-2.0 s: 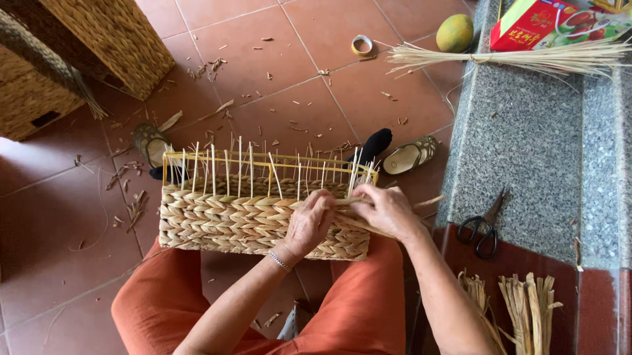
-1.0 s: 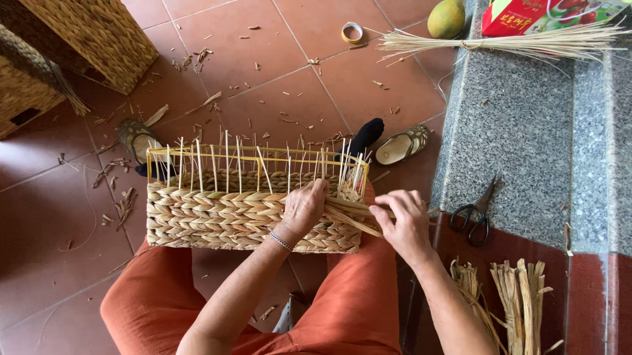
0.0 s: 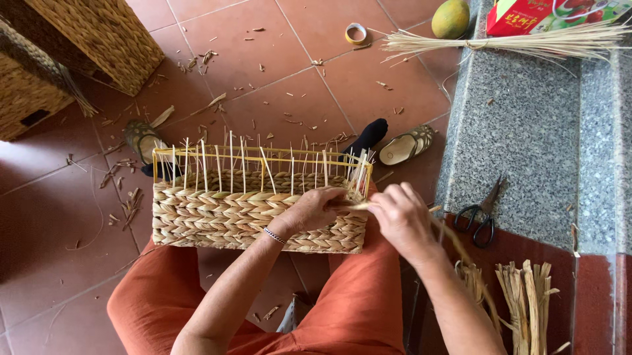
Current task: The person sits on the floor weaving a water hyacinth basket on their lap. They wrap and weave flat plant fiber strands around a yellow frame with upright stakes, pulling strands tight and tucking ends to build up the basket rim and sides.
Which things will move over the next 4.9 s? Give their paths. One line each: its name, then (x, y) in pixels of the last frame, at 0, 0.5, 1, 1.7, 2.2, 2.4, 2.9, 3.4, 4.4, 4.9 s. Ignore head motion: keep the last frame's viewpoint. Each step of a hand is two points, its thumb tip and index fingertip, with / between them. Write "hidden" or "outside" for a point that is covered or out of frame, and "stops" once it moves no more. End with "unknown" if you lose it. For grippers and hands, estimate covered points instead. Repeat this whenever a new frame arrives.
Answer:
left hand: (333, 211)/(345, 192) (345, 204)/(344, 196) (331, 217)/(333, 208) (332, 188)/(335, 179) (337, 199)/(351, 190) (346, 219)/(355, 195) (348, 199)/(349, 192) (336, 221)/(342, 211) (337, 195)/(340, 179) (350, 198)/(349, 200)
right hand: (365, 204)/(374, 202) (367, 194)/(379, 203) (344, 200)/(356, 194) (359, 212)/(369, 207) (377, 222)/(377, 218) (371, 199)/(367, 193) (375, 191)/(374, 188) (348, 199)/(361, 194) (380, 232)/(387, 227) (390, 186)/(391, 186)

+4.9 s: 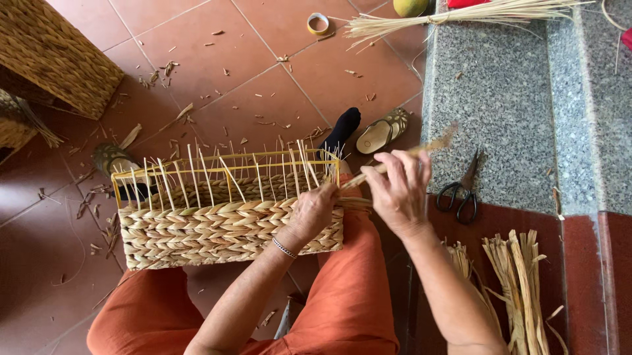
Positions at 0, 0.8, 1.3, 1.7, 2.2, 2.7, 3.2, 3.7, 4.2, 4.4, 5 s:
unfinished woven basket with yellow frame: (230, 212) (234, 210) (237, 209) (262, 204) (283, 194) (241, 213) (213, 215) (264, 202) (283, 187) (281, 181) (279, 182)
black-handled scissors: (464, 187) (464, 187) (464, 187) (464, 187) (464, 187) (464, 187) (464, 189) (483, 221) (391, 257) (266, 238) (252, 227)
short thin fiber offcut: hidden hidden hidden hidden hidden hidden hidden (132, 263) (173, 246) (177, 234) (200, 227)
left hand: (334, 190)/(334, 193) (352, 193)/(335, 199) (245, 261)/(230, 233) (253, 255)/(222, 229) (244, 266)/(238, 255) (170, 263)/(164, 257) (137, 261)/(138, 265) (183, 245)/(184, 242) (210, 231)/(206, 229) (216, 224)/(210, 224) (224, 215)/(218, 219)
right hand: (368, 174)/(369, 174) (343, 172)/(343, 166) (356, 180)/(352, 181) (433, 176)/(413, 178) (476, 176)/(458, 186) (444, 214)/(463, 195) (448, 202)/(465, 198) (477, 214)/(481, 216) (395, 246)/(400, 217) (314, 238)/(308, 208) (301, 220)/(273, 199)

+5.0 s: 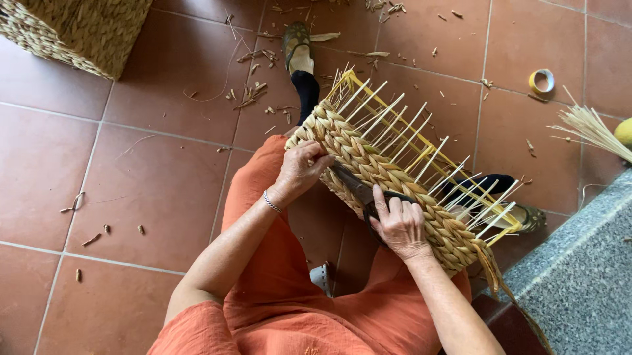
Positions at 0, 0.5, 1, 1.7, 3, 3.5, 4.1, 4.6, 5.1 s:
unfinished woven basket with yellow frame: (397, 177) (398, 175) (388, 178) (367, 161) (360, 137) (415, 147) (418, 190) (344, 175) (317, 161)
black-handled scissors: (369, 199) (395, 216) (477, 287) (462, 254) hidden hidden (472, 253) (458, 309) (494, 315)
short thin fiber offcut: (314, 153) (207, 118) (211, 102) stops
left hand: (332, 159)/(324, 157) (254, 116)/(240, 103) (315, 164)/(293, 122) (302, 146)/(278, 101) (405, 101)/(384, 114) (385, 125)/(371, 131) (351, 148)/(343, 148) (280, 136)/(277, 123) (240, 133)/(238, 115)
right hand: (374, 217)/(377, 184) (389, 235)/(410, 209) (449, 287)/(467, 281) (435, 246)/(449, 240) (370, 194)/(385, 167) unknown

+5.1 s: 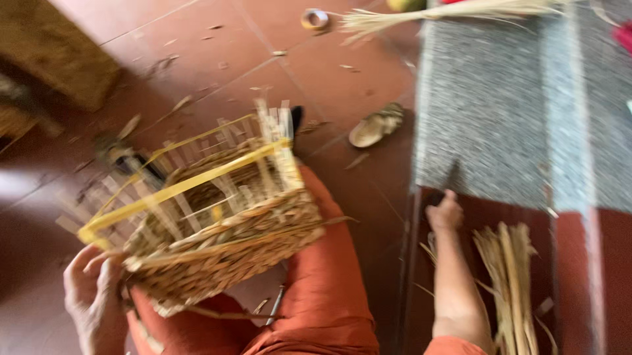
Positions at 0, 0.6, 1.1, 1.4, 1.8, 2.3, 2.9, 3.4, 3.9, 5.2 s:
unfinished woven basket with yellow frame: (207, 219) (274, 190) (274, 184) (268, 186) (266, 188) (270, 186) (271, 185) (267, 188) (266, 187) (271, 190)
left hand: (113, 262)/(100, 251) (209, 254)/(180, 221) (225, 236)/(217, 212) (225, 231)/(219, 214) (227, 216)/(224, 203) (230, 212)/(225, 211) (240, 231)/(228, 220) (219, 228)/(211, 215) (221, 235)/(214, 230) (217, 248)/(210, 250)
right hand: (429, 204)/(447, 185) (356, 170)/(357, 166) (237, 250)/(247, 230) (245, 239)/(236, 230) (222, 195)/(212, 196) (228, 184)/(233, 185) (241, 191)/(241, 191) (250, 198)/(250, 194) (248, 202)/(249, 198) (232, 215)/(242, 210)

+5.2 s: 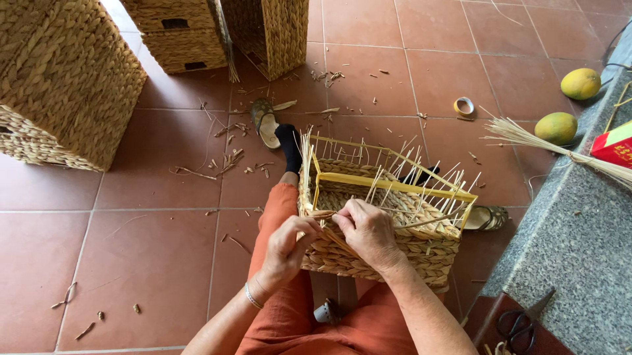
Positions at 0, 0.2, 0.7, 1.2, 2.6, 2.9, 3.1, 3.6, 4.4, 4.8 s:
unfinished woven basket with yellow frame: (383, 217) (383, 215) (380, 219) (370, 215) hidden (286, 180) (294, 198) (373, 214) (388, 215) (385, 213)
long flat water hyacinth strand: hidden hidden hidden hidden outside outside outside (446, 286) (425, 264) (430, 260)
left hand: (314, 234)/(312, 232) (316, 215)/(316, 213) (324, 209)/(319, 206) (319, 209)/(316, 209) unknown
right hand: (334, 215)/(346, 217) (337, 220)/(345, 219) (332, 216)/(343, 220) (341, 242)/(347, 242) outside outside (485, 334)/(495, 333) (363, 242)/(374, 244) (347, 228)/(356, 229) (347, 252)/(363, 231)

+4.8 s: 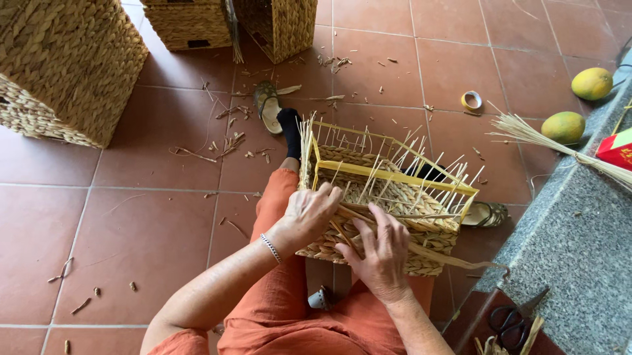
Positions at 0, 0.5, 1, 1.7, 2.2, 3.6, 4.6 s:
long flat water hyacinth strand: (425, 252) (436, 265) (431, 265) (405, 257) (418, 266) (418, 269) (376, 255)
left hand: (326, 209)/(335, 192) (327, 215)/(344, 194) (330, 210)/(349, 185) (350, 199)/(348, 195) (330, 203)/(340, 196) (319, 209)/(346, 199) (322, 218)/(331, 210)
right hand: (341, 240)/(359, 220) (365, 225)/(371, 218) (367, 181)/(375, 172) (380, 181)/(379, 177) (352, 238)/(359, 225) (357, 240)/(366, 226) (349, 205)/(367, 208)

